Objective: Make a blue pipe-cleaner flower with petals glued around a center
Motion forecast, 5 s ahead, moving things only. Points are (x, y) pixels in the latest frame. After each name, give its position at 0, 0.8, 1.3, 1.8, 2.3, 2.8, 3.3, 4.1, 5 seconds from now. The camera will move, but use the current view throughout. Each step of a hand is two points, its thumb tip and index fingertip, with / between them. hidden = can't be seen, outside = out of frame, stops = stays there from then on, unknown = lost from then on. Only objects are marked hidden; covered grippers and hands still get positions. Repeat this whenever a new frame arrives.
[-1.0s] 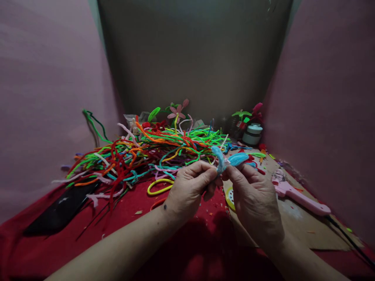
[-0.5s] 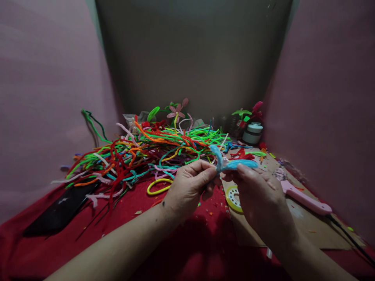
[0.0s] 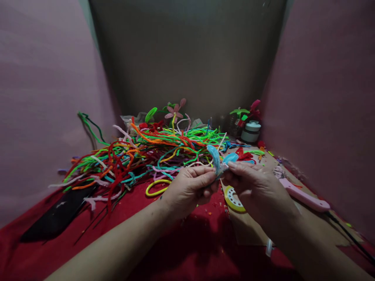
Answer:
blue pipe-cleaner flower on wire stem: (220, 165) (214, 159) (204, 151) (201, 149) (201, 152) (201, 152) (206, 156) stops
blue pipe-cleaner petal: hidden hidden (244, 163) (241, 161) (242, 162) (250, 167) (239, 161) (229, 156) (224, 154)
left hand: (218, 174)/(217, 184) (211, 169)/(210, 180) (205, 161)/(203, 167) (199, 157)/(200, 164) (202, 160)/(199, 165) (203, 164)/(201, 164) (210, 169)/(215, 166) (210, 165)/(209, 168) (207, 162)/(208, 168)
right hand: (229, 165)/(229, 174) (245, 157)/(244, 156) (251, 149)/(249, 151) (245, 157)/(246, 159) (249, 157)/(246, 157) (253, 158)/(249, 156) (249, 162)/(254, 157) (273, 179)/(266, 174) unknown

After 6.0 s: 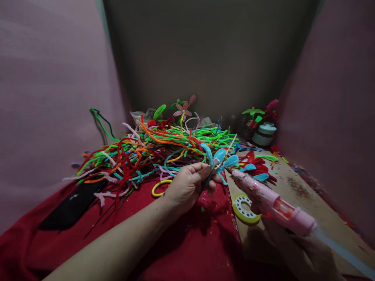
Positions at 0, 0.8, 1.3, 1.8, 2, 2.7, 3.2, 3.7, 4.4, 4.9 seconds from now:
blue pipe-cleaner flower on wire stem: (213, 159) (214, 159) (214, 159) (212, 157) (212, 156) (221, 165) (219, 162) (223, 165) (224, 168) (226, 169)
pink hot glue gun: (273, 205) (272, 205) (289, 200) (300, 196) (305, 197) (322, 211) stops
blue pipe-cleaner petal: (230, 162) (231, 162) (231, 162) (229, 158) (230, 158) (245, 169) (246, 170) (241, 168) (240, 167) (242, 170)
left hand: (214, 167)/(215, 175) (213, 167)/(214, 176) (213, 168)/(214, 175) (212, 167)/(213, 171) (212, 166)/(213, 171) (221, 176)/(225, 181) (220, 171)/(222, 180) (222, 175)/(223, 184) (222, 177)/(224, 184) (224, 179)/(223, 189)

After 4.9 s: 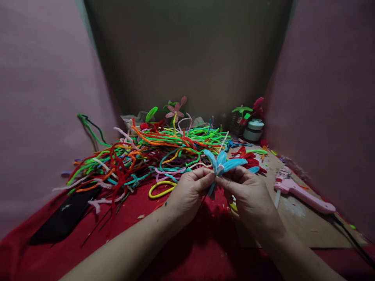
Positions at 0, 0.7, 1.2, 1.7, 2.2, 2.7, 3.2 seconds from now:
blue pipe-cleaner flower on wire stem: (218, 165) (220, 167) (211, 156) (209, 158) (210, 160) (211, 161) (216, 163)
blue pipe-cleaner petal: (233, 164) (234, 165) (221, 151) hidden hidden hidden hidden
blue pipe-cleaner petal: (253, 169) (253, 169) (253, 169) (255, 169) (260, 168) hidden (239, 180)
left hand: (217, 174)/(216, 184) (220, 177)/(212, 185) (210, 167)/(203, 173) (210, 168)/(204, 171) (212, 168)/(207, 171) (212, 171)/(208, 173) (216, 173)/(212, 178)
right hand: (215, 176)/(220, 174) (221, 182)/(220, 175) (256, 168)/(255, 170) unknown

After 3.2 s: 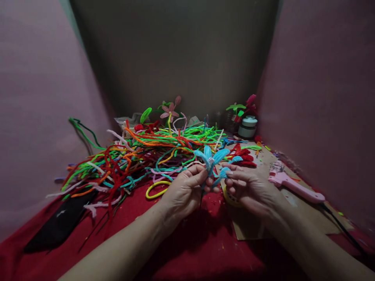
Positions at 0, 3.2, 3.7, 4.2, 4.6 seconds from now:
blue pipe-cleaner petal: (223, 173) (207, 171) (211, 167) (214, 167) (224, 170)

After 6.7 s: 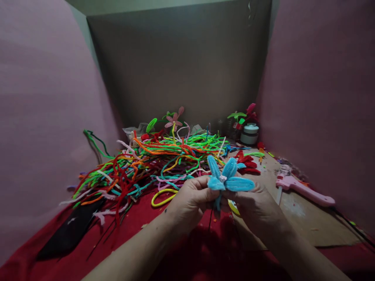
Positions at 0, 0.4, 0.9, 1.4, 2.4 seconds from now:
blue pipe-cleaner flower on wire stem: (223, 178) (225, 176) (224, 171) (218, 168) (209, 162)
blue pipe-cleaner petal: (239, 184) (240, 181) (237, 176) (231, 173) hidden
blue pipe-cleaner petal: (241, 166) (241, 166) (241, 166) (241, 166) (221, 181)
left hand: (220, 190)/(224, 191) (221, 185)/(223, 197) (218, 180)/(224, 194) (217, 179)/(215, 189) (214, 175)/(215, 176)
right hand: (223, 189)/(232, 204) (225, 186)/(228, 199) (223, 181)/(216, 182) (226, 177)/(221, 172) (233, 173)/(226, 175)

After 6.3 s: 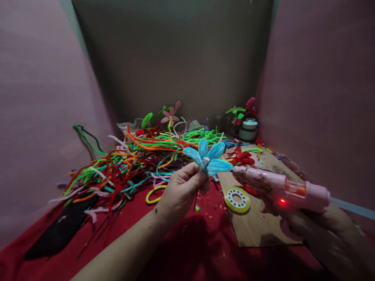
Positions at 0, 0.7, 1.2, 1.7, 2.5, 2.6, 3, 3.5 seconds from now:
pink hot glue gun: hidden hidden (287, 180) (300, 191) stops
blue pipe-cleaner petal: (219, 166) (212, 159) (213, 159) (215, 160) (219, 164) (219, 164) (213, 156) hidden
blue pipe-cleaner petal: hidden (224, 161) (223, 162) (224, 163) (228, 158) (231, 157) (232, 170) (225, 167)

